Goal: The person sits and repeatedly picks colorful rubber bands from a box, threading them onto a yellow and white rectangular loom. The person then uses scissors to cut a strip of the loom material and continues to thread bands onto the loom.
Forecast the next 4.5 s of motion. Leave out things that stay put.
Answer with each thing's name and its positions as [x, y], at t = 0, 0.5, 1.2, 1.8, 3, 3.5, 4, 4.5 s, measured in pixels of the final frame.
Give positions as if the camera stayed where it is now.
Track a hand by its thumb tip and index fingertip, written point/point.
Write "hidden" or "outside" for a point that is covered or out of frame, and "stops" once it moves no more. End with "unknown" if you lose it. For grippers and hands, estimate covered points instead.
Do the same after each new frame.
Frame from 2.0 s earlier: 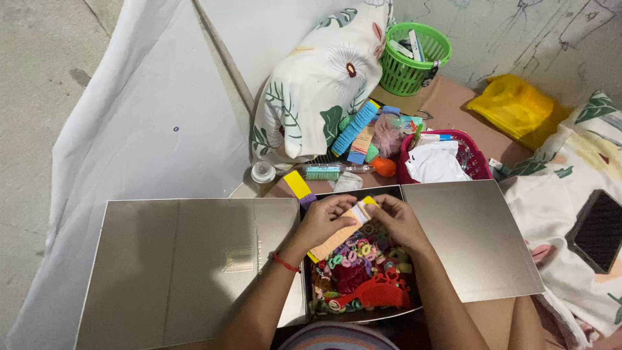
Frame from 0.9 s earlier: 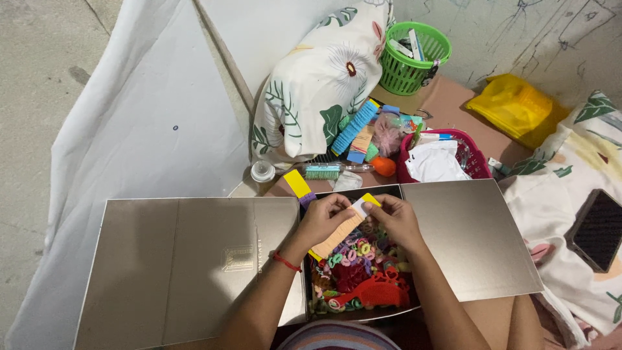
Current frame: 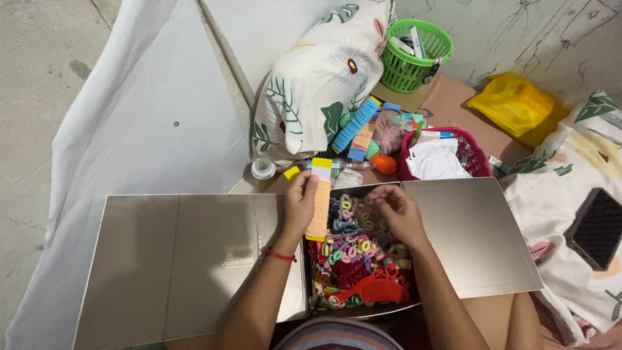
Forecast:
yellow and white loom card wrapped in peach bands: [319, 199] [320, 201] [330, 220] [328, 218] [330, 229] [335, 222] [337, 229] [337, 232]
peach rubber band: hidden hidden [356, 204] [338, 190] [347, 205] [372, 196] [366, 200] [358, 210]
left hand: [315, 177]/[321, 176] [318, 178]/[323, 176] [338, 200]/[340, 196] [335, 190]/[332, 187] [341, 201]/[339, 198] [344, 205]/[337, 184] [349, 216]/[352, 201] [353, 219]/[353, 203]
right hand: [379, 203]/[374, 196] [364, 209]/[361, 200] [358, 208]/[355, 203] [359, 207]/[356, 212] [355, 213]/[349, 214] [370, 200]/[370, 189] [362, 208]/[363, 192] [360, 209]/[358, 205]

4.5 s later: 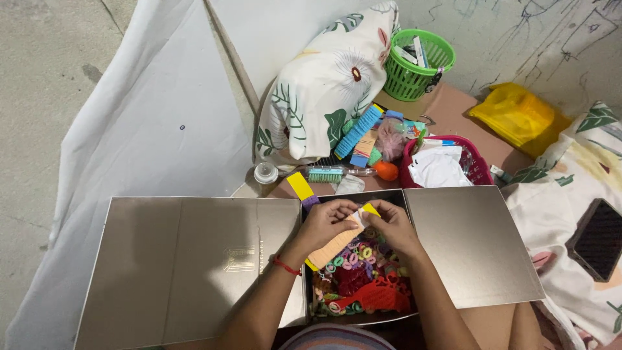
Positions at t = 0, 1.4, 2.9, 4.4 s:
yellow and white loom card wrapped in peach bands: [340, 237] [328, 205] [315, 198] [337, 230]
left hand: [356, 224]/[357, 208] [329, 188]/[325, 179] [304, 179]/[302, 171] [339, 209]/[342, 194]
right hand: [363, 214]/[361, 211] [382, 207]/[377, 199] [372, 219]/[367, 211] [366, 234]/[359, 222]

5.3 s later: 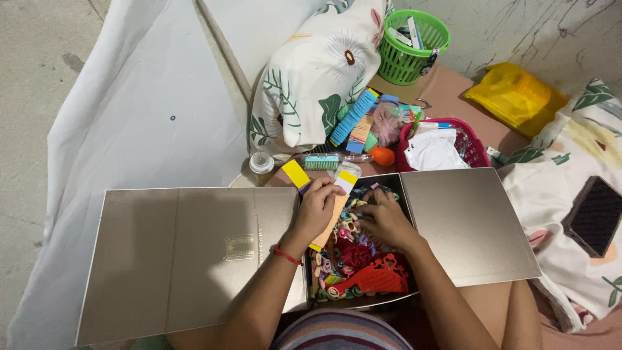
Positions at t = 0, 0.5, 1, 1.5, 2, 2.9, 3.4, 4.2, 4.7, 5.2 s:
yellow and white loom card wrapped in peach bands: [333, 211] [337, 219] [335, 215] [335, 218] [338, 218] [338, 228] [342, 228] [340, 211] [316, 185] [319, 189]
peach rubber band: hidden [358, 201] [347, 196] [352, 200] [374, 193] [359, 210] hidden hidden hidden hidden
left hand: [332, 193]/[339, 193] [353, 208]/[350, 200] [346, 197]/[340, 192] [345, 202]/[342, 196] [347, 203]/[346, 187] [352, 217]/[354, 201] [354, 216]/[352, 196] [347, 192]/[346, 181] [317, 166]/[315, 153] [323, 172]/[320, 158]
right hand: [358, 226]/[354, 212] [362, 206]/[360, 203] [363, 207]/[360, 195] [358, 209]/[356, 205] [377, 195]/[372, 183] [368, 207]/[362, 199] [361, 205]/[358, 204] [365, 202]/[360, 195] [351, 222]/[347, 219] [324, 292]/[323, 256]

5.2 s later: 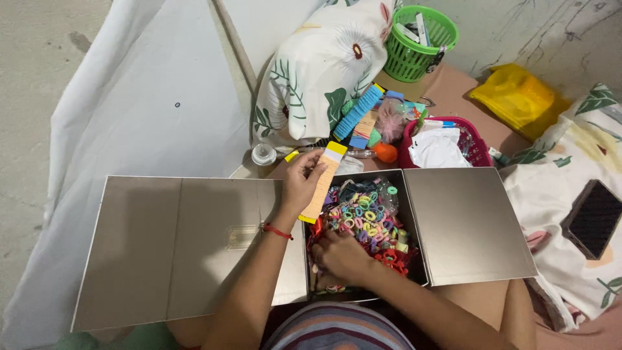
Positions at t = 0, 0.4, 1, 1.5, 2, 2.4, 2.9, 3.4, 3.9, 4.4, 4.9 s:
yellow and white loom card wrapped in peach bands: [322, 183] [325, 184] [325, 187] [328, 191] [336, 208] [341, 215] [341, 215] [339, 210] [339, 219] [340, 221] [342, 214]
peach rubber band: hidden hidden hidden hidden [363, 195] [358, 196] [358, 194] [376, 181] [369, 192] [365, 199] hidden
left hand: [325, 166]/[323, 152] [329, 168]/[327, 153] [329, 171]/[328, 156] [332, 174]/[332, 159] [349, 195]/[347, 188] [356, 199]/[353, 193] [352, 199]/[353, 192] [350, 194]/[349, 182] [354, 206]/[357, 193] [355, 208]/[357, 196] [351, 199]/[354, 182]
right hand: [323, 285]/[323, 250] [332, 247]/[330, 242] [372, 193]/[366, 188] [359, 211]/[355, 201] [366, 200]/[363, 195] [362, 201]/[359, 199] [368, 201]/[359, 197] [375, 189]/[377, 173] [372, 197]/[367, 184] [369, 196]/[366, 196] [368, 195]/[365, 195]

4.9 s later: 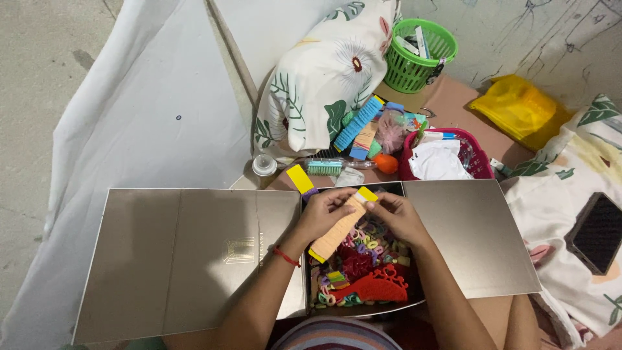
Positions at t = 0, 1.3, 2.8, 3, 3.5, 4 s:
yellow and white loom card wrapped in peach bands: [343, 225] [327, 205] [336, 222] [338, 223] [338, 226] [341, 222]
peach rubber band: hidden hidden [372, 201] [360, 208] [356, 207] [378, 197]
left hand: [352, 210]/[355, 192] [332, 188]/[328, 172] [355, 217]/[348, 205] [356, 216]/[353, 206] [350, 208]/[349, 203] [352, 209]/[350, 194]
right hand: [369, 205]/[365, 205] [356, 221]/[354, 216] [376, 204]/[371, 202] [367, 212]/[363, 208] [365, 215]/[357, 214] [376, 202]/[376, 189]

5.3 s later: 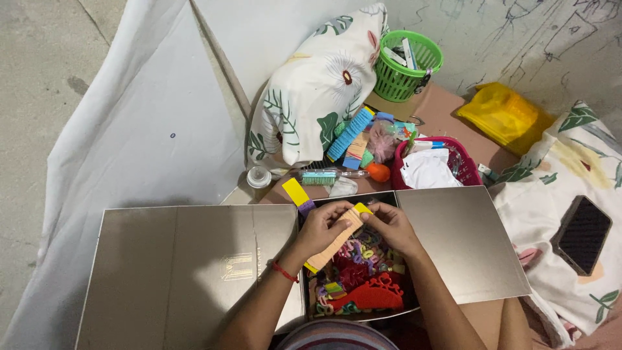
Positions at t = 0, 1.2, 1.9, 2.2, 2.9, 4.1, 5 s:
yellow and white loom card wrapped in peach bands: [337, 238] [336, 221] [337, 223] [334, 222] [330, 222] [337, 234] [324, 214]
left hand: [349, 223]/[351, 207] [347, 222]/[341, 198] [350, 229]/[342, 201] [348, 227]/[341, 201] [342, 219]/[338, 198] [351, 223]/[350, 201] [329, 199]/[326, 178]
right hand: [366, 217]/[362, 214] [360, 227]/[361, 223] [359, 229]/[357, 224] [368, 216]/[366, 213] [357, 226]/[355, 226] [377, 205]/[373, 199] [348, 213]/[349, 193]

